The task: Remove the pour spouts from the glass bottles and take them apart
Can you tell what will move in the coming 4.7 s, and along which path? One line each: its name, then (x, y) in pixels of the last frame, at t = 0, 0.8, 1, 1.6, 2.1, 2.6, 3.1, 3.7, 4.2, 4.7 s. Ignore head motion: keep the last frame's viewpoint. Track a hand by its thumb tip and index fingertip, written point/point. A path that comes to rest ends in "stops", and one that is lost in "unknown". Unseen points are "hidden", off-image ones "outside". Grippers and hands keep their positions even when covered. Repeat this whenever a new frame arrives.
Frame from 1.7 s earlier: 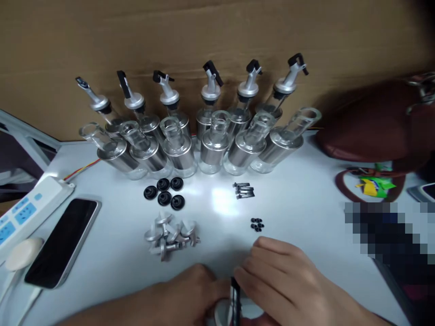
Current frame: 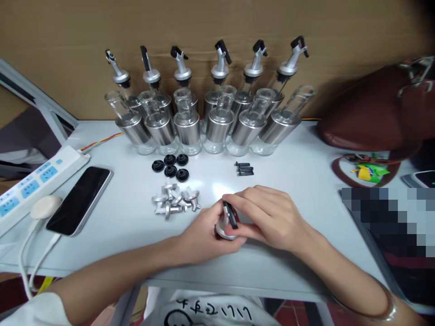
silver pour spout body: (226, 226) (227, 216) (228, 216) (229, 219) (227, 217) (226, 217) (227, 216) (236, 220) (233, 215) (224, 205)
black spout lever: (231, 215) (255, 170) (255, 174) (248, 177) stops
small black spout cap: hidden (233, 198) (234, 199) (236, 203) (234, 201) (235, 201) (237, 201) (237, 200) (245, 186) (254, 172)
black rubber stopper: hidden hidden hidden hidden hidden hidden hidden hidden (229, 228) (221, 218)
left hand: (243, 240)/(231, 222) (241, 225)/(233, 217) (243, 227)/(234, 220) (244, 233)/(234, 224) (240, 226)/(232, 218) (238, 223)/(232, 218) (236, 220)/(231, 220) (241, 224)/(244, 226) (230, 209)/(236, 222) (220, 198)/(229, 206)
right hand: (227, 229)/(224, 202) (265, 167)/(261, 173) (255, 168)/(266, 171) (256, 174)/(250, 164) (252, 167)/(248, 165) (256, 172)/(245, 164) (239, 186)/(238, 197) (234, 202)/(247, 222) (235, 193)/(243, 214) (256, 176)/(257, 173)

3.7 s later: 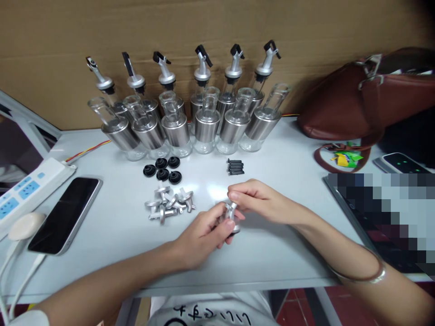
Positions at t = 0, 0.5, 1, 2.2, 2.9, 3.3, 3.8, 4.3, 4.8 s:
silver pour spout body: (231, 216) (227, 210) (218, 202) (221, 206) (221, 207) (222, 207) (226, 206) (220, 216) (222, 227)
small black spout cap: (230, 196) (237, 181) (243, 166) (244, 188) (243, 189) (242, 193) hidden hidden hidden
black rubber stopper: hidden (225, 224) (217, 215) hidden hidden hidden (214, 208) (209, 217) (211, 226)
left hand: (235, 219)/(239, 221) (224, 205)/(232, 218) (214, 195)/(223, 203) (220, 200)/(226, 209) (222, 200)/(227, 208) (221, 201)/(226, 209) (227, 207)/(218, 203) (211, 219)/(211, 206) (220, 241)/(209, 221)
right hand: (226, 196)/(241, 216) (227, 188)/(237, 209) (246, 170)/(246, 167) (258, 196)/(244, 192) (249, 195)/(242, 191) (244, 199)/(237, 196) (225, 211)/(230, 207) (221, 215)/(226, 225) (221, 218)/(233, 236)

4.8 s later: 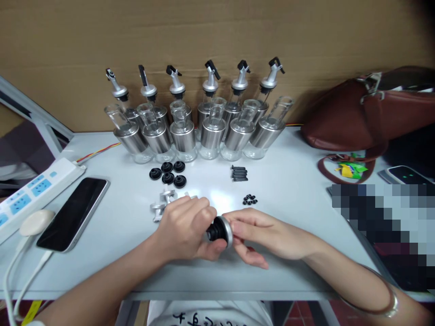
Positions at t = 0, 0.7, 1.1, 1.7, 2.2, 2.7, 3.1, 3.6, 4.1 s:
silver pour spout body: (227, 232) (222, 226) (261, 206) (237, 194) (226, 191) (210, 208) (202, 205) stops
black rubber stopper: (217, 230) (212, 225) (182, 161) (181, 173) (180, 175) (181, 179) (182, 181) hidden hidden
silver pour spout body: (168, 217) (168, 217) (168, 217) (168, 217) (168, 217) (175, 237) (181, 243) (200, 242) (200, 242)
left hand: (226, 244)/(214, 226) (210, 222)/(204, 221) (181, 167)/(180, 158) (183, 173)/(187, 170) (183, 175)/(186, 172) (185, 178)/(188, 178) (186, 179)/(190, 179) (184, 173)/(189, 173) (213, 210)/(206, 196)
right hand: (226, 222)/(237, 242) (229, 229)/(227, 229) (272, 211)/(249, 206) (246, 198)/(237, 195) (237, 193)/(226, 186) (219, 217)/(219, 219) (217, 228)/(204, 218) (217, 233)/(203, 226) (218, 230)/(207, 218)

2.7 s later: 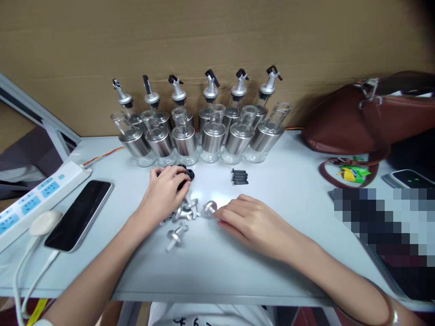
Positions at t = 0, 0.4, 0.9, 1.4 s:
silver pour spout body: (175, 238) (182, 244) (200, 243) (200, 243)
left hand: (187, 181)/(190, 181) (188, 182)/(192, 182) (185, 176)/(190, 176) (213, 213)/(207, 198)
right hand: (219, 219)/(219, 221) (217, 231)/(205, 220) (217, 236)/(203, 228) (217, 232)/(207, 220)

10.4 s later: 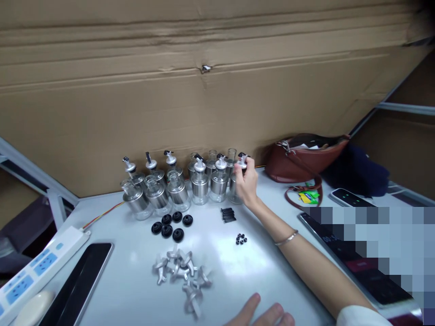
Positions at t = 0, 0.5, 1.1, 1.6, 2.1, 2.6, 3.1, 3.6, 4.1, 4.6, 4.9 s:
silver pour spout with black stopper: (241, 164) (245, 159) (251, 164) (226, 236) (223, 256) (226, 265) (227, 267) (226, 266) (234, 277) (229, 266) (229, 266)
black spout lever: (243, 156) (247, 150) (257, 157) (219, 222) (215, 241) (222, 249) (222, 249) (220, 244) (233, 209) (232, 223) (231, 223)
right hand: (237, 165)/(239, 161) (239, 159)/(240, 155) (245, 168)/(244, 156) (220, 247)/(229, 238) (228, 266)/(231, 263) (220, 265)/(220, 250) (223, 257)/(226, 255) (220, 247)/(225, 257) (235, 205)/(244, 216) (243, 222)/(238, 224) (239, 223)/(236, 229)

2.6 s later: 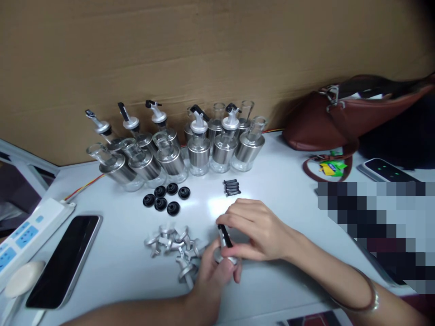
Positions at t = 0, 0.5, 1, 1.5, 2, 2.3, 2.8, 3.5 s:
silver pour spout with black stopper: (228, 250) (229, 250) (228, 250) (236, 263) (231, 248) (230, 246) (230, 245) (234, 253)
black spout lever: (225, 235) (224, 232) (222, 228) (240, 184) (235, 197) stops
left hand: (227, 258)/(235, 262) (236, 252)/(239, 262) (232, 248)/(235, 262) (252, 275)/(246, 266) (243, 252)/(238, 250) (246, 253)/(233, 240) (238, 247)/(235, 245) (228, 238)/(233, 251)
right hand: (222, 257)/(221, 231) (225, 247)/(227, 234) (222, 234)/(226, 236) (244, 178)/(252, 191) (248, 196)/(241, 197) (244, 196)/(239, 203) (230, 223)/(229, 237) (230, 234)/(247, 247)

